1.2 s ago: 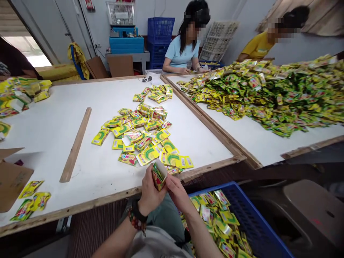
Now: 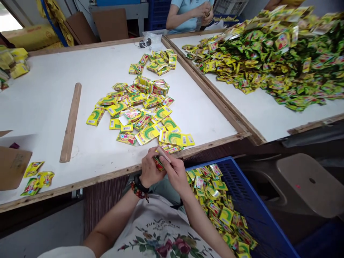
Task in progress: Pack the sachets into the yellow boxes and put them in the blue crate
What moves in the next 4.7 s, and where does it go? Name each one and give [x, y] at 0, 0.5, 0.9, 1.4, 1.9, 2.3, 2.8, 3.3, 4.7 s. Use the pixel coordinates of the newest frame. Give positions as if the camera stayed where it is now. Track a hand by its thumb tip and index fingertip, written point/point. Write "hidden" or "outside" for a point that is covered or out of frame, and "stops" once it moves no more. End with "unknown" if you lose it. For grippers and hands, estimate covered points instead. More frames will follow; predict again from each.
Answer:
yellow box: [161, 159] [161, 158] [160, 159] [173, 164] hidden hidden hidden hidden hidden
yellow box: [171, 148] [171, 148] [171, 148] [171, 148] [171, 148] [159, 147] [162, 156] [164, 158] hidden
yellow box: [148, 134] [148, 134] [148, 134] [148, 134] [148, 134] [148, 134] [148, 134] [148, 134] [160, 159]
left hand: [165, 163]/[158, 152] [167, 161]/[161, 149] [167, 164]/[162, 149] [178, 170]/[167, 160] [168, 157]/[168, 147] [165, 153]/[151, 136] [169, 160]/[160, 152] [171, 162]/[164, 150] [165, 161]/[153, 149]
right hand: [161, 157]/[155, 147] [161, 156]/[158, 146] [162, 160]/[159, 148] [178, 158]/[182, 144] [198, 162]/[192, 150] [164, 156]/[161, 148] [167, 154]/[161, 146] [165, 155]/[161, 147] [166, 157]/[157, 153]

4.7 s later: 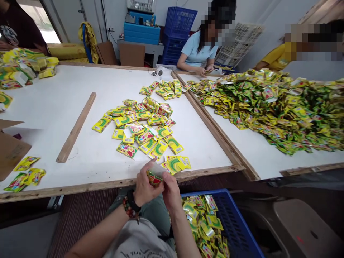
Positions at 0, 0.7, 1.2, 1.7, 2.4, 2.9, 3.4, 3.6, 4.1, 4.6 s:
yellow box: [174, 166] [174, 166] [174, 166] [174, 166] [173, 170] [164, 171] [163, 174] [161, 173] [181, 200] hidden
yellow box: [184, 162] [184, 162] [184, 162] [184, 162] [184, 162] [184, 162] [184, 162] [184, 162] [184, 162] [178, 159]
left hand: [160, 178]/[151, 163] [162, 183]/[158, 168] [161, 183]/[158, 173] [162, 183]/[160, 170] [168, 186]/[157, 157] [167, 179]/[159, 160] [166, 180]/[162, 163] [165, 180]/[161, 163] [171, 190]/[166, 167] [157, 168]/[157, 158]
right hand: [162, 174]/[155, 168] [158, 172]/[154, 163] [155, 179]/[151, 167] [153, 177]/[148, 165] [175, 178]/[164, 166] [170, 167]/[164, 157] [163, 171]/[162, 162] [161, 172]/[159, 161] [181, 189]/[176, 179] [170, 164]/[173, 153]

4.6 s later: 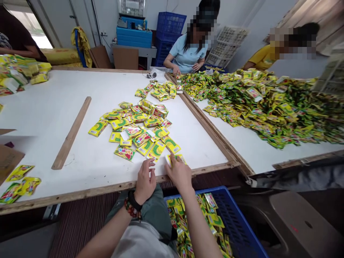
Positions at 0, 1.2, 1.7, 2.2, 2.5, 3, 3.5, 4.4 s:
yellow box: [175, 160] [160, 171] [160, 167] hidden hidden hidden hidden hidden
yellow box: [156, 150] [156, 150] [156, 150] [156, 150] [157, 150] [163, 174] [162, 175] [181, 201]
left hand: [155, 169]/[155, 160] [166, 180]/[163, 165] [165, 181]/[164, 168] [150, 166]/[155, 154] [141, 167]/[147, 153] [162, 181]/[154, 162] [164, 181]/[160, 165] [171, 192]/[167, 171]
right hand: [168, 165]/[171, 154] [162, 174]/[160, 164] [161, 180]/[156, 167] [155, 151]/[165, 144] [154, 163]/[156, 153] [167, 171]/[161, 167] [158, 172]/[155, 163] [174, 181]/[171, 177]

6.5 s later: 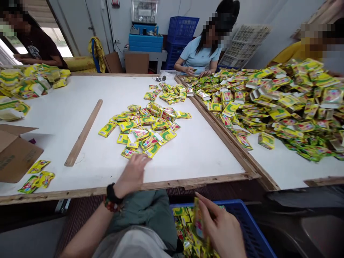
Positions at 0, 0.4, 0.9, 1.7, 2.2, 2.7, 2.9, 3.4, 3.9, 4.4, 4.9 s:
yellow box: [130, 153] [141, 163] [170, 187] [166, 179] hidden hidden hidden hidden hidden hidden hidden
yellow box: hidden hidden [140, 133] [140, 133] [134, 130] [161, 177] [159, 178] [167, 185] [168, 183] hidden hidden
yellow box: hidden hidden hidden hidden hidden [143, 150] [143, 150] [143, 150] [143, 150] [144, 151] [167, 177]
left hand: [146, 172]/[155, 160] [141, 172]/[145, 157] [168, 194]/[168, 178] [171, 192]/[168, 173] [142, 139]/[138, 129] [156, 179]/[164, 168] [166, 183]/[151, 160] [171, 192]/[166, 176] [170, 188]/[168, 173] [143, 157]/[146, 147] [168, 180]/[162, 168]
right hand: [193, 197]/[189, 189] [165, 186]/[160, 176] [168, 182]/[166, 170] [164, 184]/[160, 171] [180, 194]/[176, 184] [165, 183]/[162, 172] [162, 191]/[160, 178] [165, 180]/[160, 172] [161, 183]/[159, 168] [198, 201]/[197, 193] [167, 179]/[167, 166]

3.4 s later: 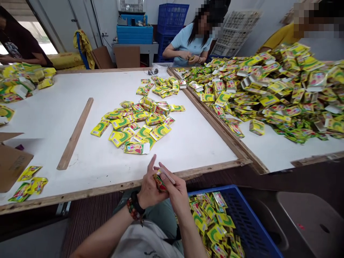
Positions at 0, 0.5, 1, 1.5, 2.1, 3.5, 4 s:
yellow box: [137, 148] [137, 148] [138, 149] [160, 172] [165, 178] hidden hidden
yellow box: [121, 137] [121, 137] [121, 137] [121, 137] [121, 137] [117, 137] [161, 177]
left hand: [167, 187]/[161, 171] [167, 183]/[163, 169] [138, 154]/[141, 144] [163, 175]/[157, 164] [168, 184]/[164, 167] [124, 140]/[126, 136] [169, 185]/[156, 161]
right hand: [159, 176]/[154, 168] [157, 179]/[153, 165] [194, 193]/[193, 184] [162, 175]/[161, 161] [164, 176]/[162, 165] [169, 184]/[166, 174] [170, 173]/[160, 176]

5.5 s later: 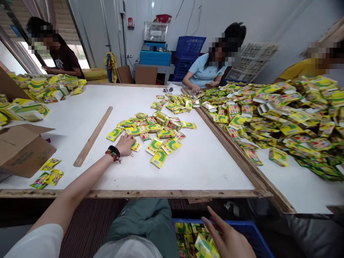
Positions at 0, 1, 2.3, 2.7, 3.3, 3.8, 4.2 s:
yellow box: [132, 145] [173, 188] [172, 194] [209, 240] hidden hidden hidden
yellow box: [159, 158] [159, 158] [159, 158] [159, 158] [165, 183] [171, 189] [169, 191]
left hand: [130, 150]/[137, 143] [173, 200]/[167, 180] [168, 198]/[169, 181] [175, 186]/[172, 169] [166, 190]/[167, 183] [172, 195]/[167, 181] [174, 197]/[169, 180]
right hand: [206, 219]/[205, 208] [170, 189]/[168, 176] [166, 189]/[161, 177] [198, 211]/[193, 199] [175, 182]/[171, 177] [175, 185]/[169, 180] [171, 185]/[168, 176]

